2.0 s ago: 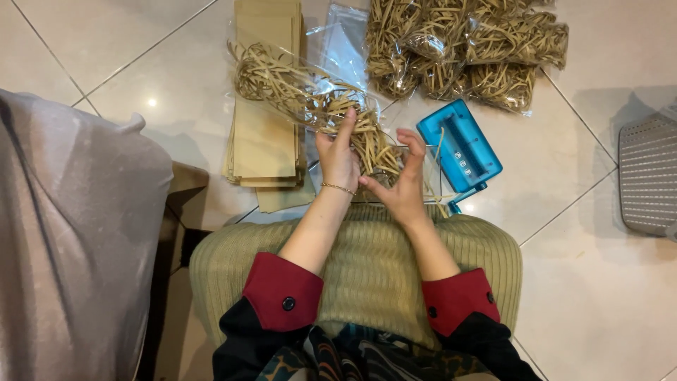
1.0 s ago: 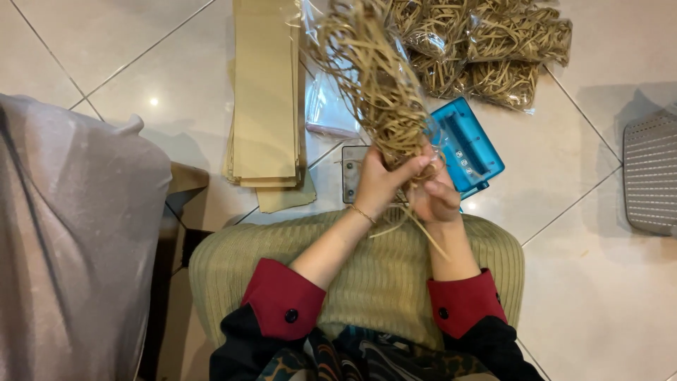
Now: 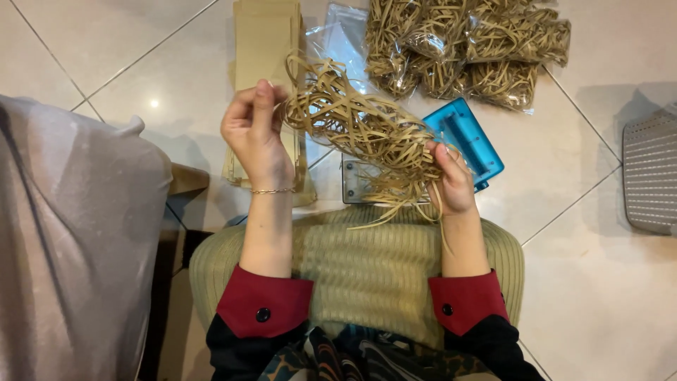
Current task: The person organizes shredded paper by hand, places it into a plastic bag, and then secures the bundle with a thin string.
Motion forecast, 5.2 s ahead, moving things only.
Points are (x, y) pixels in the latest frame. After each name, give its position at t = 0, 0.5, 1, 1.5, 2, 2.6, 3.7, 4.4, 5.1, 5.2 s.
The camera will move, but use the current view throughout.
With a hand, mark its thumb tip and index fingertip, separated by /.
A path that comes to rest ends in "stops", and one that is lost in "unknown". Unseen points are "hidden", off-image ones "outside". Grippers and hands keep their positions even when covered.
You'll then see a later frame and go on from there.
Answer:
clear plastic bag of shredded paper: (360, 120) (357, 114) (369, 125) (379, 115) (383, 115) (386, 124) (305, 103) (326, 108) (330, 128) (316, 126)
bunch of loose brown paper strips: (397, 188) (397, 188) (397, 188) (397, 188) (397, 188) (397, 188) (397, 188) (397, 188) (397, 188) (402, 172)
left hand: (263, 84)/(274, 92) (393, 130)/(375, 111) (421, 166)/(403, 141) (413, 154)/(390, 131) (422, 166)/(382, 119) (403, 149)/(386, 132) (349, 109)/(314, 133) (408, 146)/(372, 117) (403, 145)/(385, 132) (386, 136)/(361, 123)
right hand: (442, 148)/(430, 146) (424, 158)/(405, 138) (429, 171)/(416, 153) (427, 170)/(412, 152) (445, 162)/(405, 132) (439, 148)/(399, 135) (402, 168)/(443, 126) (411, 155)/(418, 135) (395, 159)/(409, 135) (402, 155)/(419, 137)

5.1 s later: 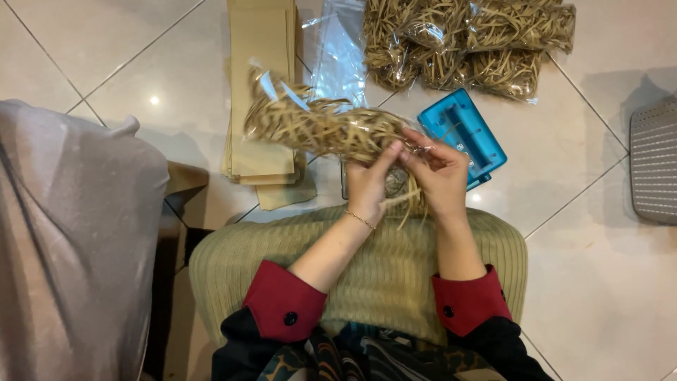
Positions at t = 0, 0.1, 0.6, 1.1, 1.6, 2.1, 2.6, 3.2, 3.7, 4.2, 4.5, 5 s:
clear plastic bag of shredded paper: (326, 125) (312, 124) (292, 107) (339, 115) (302, 113) (320, 111) (311, 112) (348, 112) (323, 112) (341, 117) (305, 115) (298, 114)
bunch of loose brown paper strips: (405, 190) (397, 170) (416, 160) (418, 186) (390, 181) stops
left hand: (400, 142)/(382, 128) (383, 132)/(358, 119) (375, 127)/(339, 108) (429, 161)/(412, 138) (386, 134)/(364, 118) (405, 143)/(381, 122) (402, 141)/(377, 117) (436, 170)/(418, 139) (389, 135)/(363, 116) (419, 157)/(393, 134) (382, 134)/(353, 120) (382, 133)/(348, 117)
right hand: (393, 155)/(406, 131) (400, 152)/(417, 133) (412, 155)/(427, 137) (426, 174)/(416, 132) (386, 183)/(447, 92) (416, 142)/(428, 137) (402, 144)/(405, 133) (415, 149)/(420, 146) (421, 150)/(415, 137) (409, 153)/(419, 148) (428, 151)/(431, 121) (378, 173)/(400, 147)

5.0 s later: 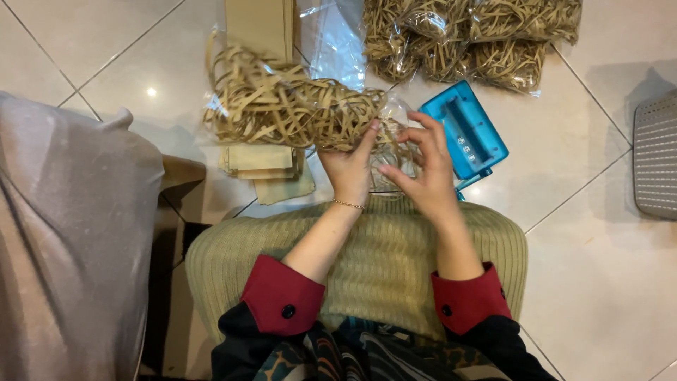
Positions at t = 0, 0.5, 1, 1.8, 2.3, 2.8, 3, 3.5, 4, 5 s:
clear plastic bag of shredded paper: (296, 106) (319, 99) (338, 107) (296, 99) (343, 98) (290, 99) (273, 96) (256, 117) (264, 111) (264, 109)
bunch of loose brown paper strips: (389, 178) (389, 178) (389, 178) (389, 178) (389, 178) (389, 178) (389, 178) (377, 172) (387, 169) (387, 169)
left hand: (383, 126)/(348, 109) (397, 135)/(366, 110) (417, 147)/(393, 122) (371, 112)/(345, 105) (428, 153)/(403, 120) (366, 108)/(351, 102) (346, 101)/(334, 94) (321, 135)/(316, 123) (329, 123)/(322, 112) (335, 120)/(325, 104)
right hand: (378, 167)/(401, 141) (424, 137)/(432, 131) (410, 144)/(422, 135) (382, 167)/(381, 161) (414, 145)/(428, 127) (448, 165)/(442, 150) (480, 184)/(463, 150) (373, 194)/(385, 181) (405, 214)/(400, 213) (370, 203)/(375, 200)

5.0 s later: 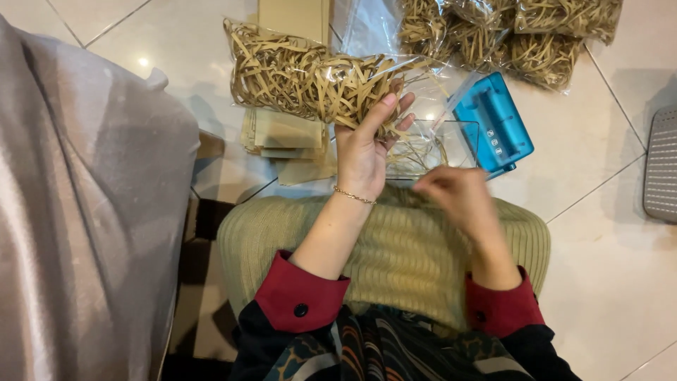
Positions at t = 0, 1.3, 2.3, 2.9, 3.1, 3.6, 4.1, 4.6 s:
clear plastic bag of shredded paper: (317, 83) (327, 83) (329, 80) (330, 80) (322, 79) (347, 63) (347, 65) (376, 71)
bunch of loose brown paper strips: (418, 155) (408, 159) hidden (391, 180) (418, 153) (448, 150) (484, 137) (472, 145)
left hand: (396, 99)/(380, 82) (402, 103)/(388, 92) (405, 102)/(390, 89) (402, 101)/(387, 90) (398, 101)/(382, 90) (422, 116)/(399, 98) (420, 109)/(402, 99) (454, 128)/(424, 110)
right hand: (410, 189)/(415, 186) (420, 159)/(424, 155) (375, 176)/(371, 171) (377, 177)/(383, 179) (405, 162)/(411, 170) (442, 157)/(435, 159) (472, 134)/(467, 129) (453, 138)/(457, 151)

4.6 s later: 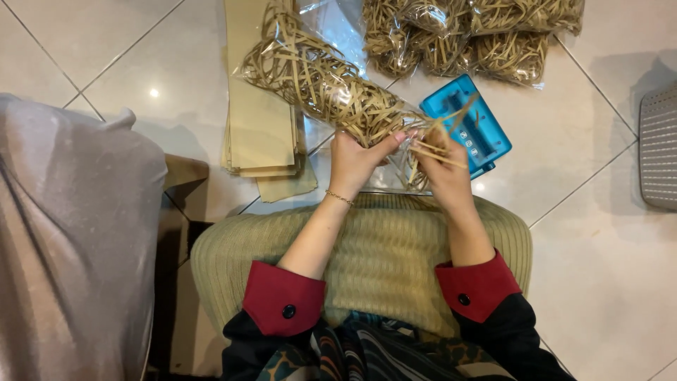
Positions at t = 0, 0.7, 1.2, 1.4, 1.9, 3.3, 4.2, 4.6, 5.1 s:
clear plastic bag of shredded paper: (328, 87) (339, 106) (337, 115) (326, 118) (338, 113) (294, 83) (287, 83) (332, 93) (317, 107)
bunch of loose brown paper strips: (428, 148) (433, 144) (427, 141) (415, 138) (432, 144) (391, 143) (389, 147) (432, 146) (418, 139)
left hand: (407, 134)/(382, 119) (410, 141)/(386, 123) (413, 140)/(383, 121) (391, 130)/(367, 116) (415, 144)/(386, 118) (371, 123)/(342, 107) (368, 115)/(338, 100) (408, 141)/(383, 114) (395, 132)/(363, 110)
right hand: (413, 143)/(417, 156) (409, 142)/(423, 131) (399, 145)/(413, 132) (400, 144)/(400, 127) (409, 143)/(418, 123) (452, 126)/(438, 120) (391, 154)/(393, 140) (415, 141)/(424, 137) (406, 150)/(403, 121)

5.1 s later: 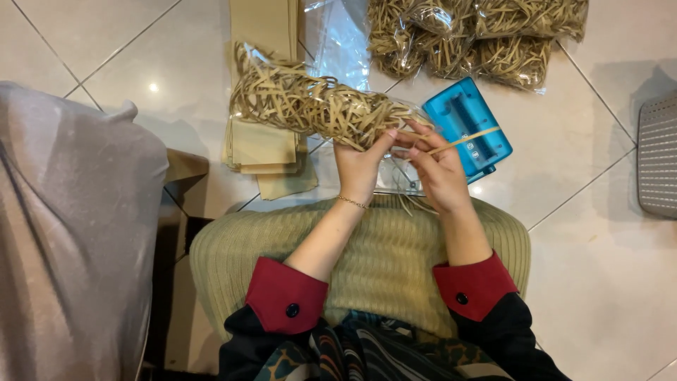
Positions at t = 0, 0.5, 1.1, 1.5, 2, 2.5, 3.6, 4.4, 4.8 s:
clear plastic bag of shredded paper: (320, 106) (327, 105) (330, 108) (331, 106) (322, 109) (289, 102) (316, 112) (344, 111) (363, 117)
bunch of loose brown paper strips: (421, 140) (419, 131) (425, 123) (432, 129) (410, 129) hidden hidden hidden hidden
left hand: (398, 132)/(366, 110) (402, 133)/(371, 111) (402, 137)/(372, 113) (409, 138)/(376, 112) (398, 129)/(363, 110) (376, 120)/(334, 103) (392, 130)/(358, 112) (425, 148)/(399, 121) (441, 167)/(422, 128)
right hand: (408, 151)/(406, 122) (405, 141)/(409, 152) (428, 143)/(422, 160) (409, 137)/(416, 143) (405, 141)/(408, 154) (413, 152)/(418, 146) (422, 139)/(415, 125) (429, 142)/(428, 130) (454, 136)/(445, 129)

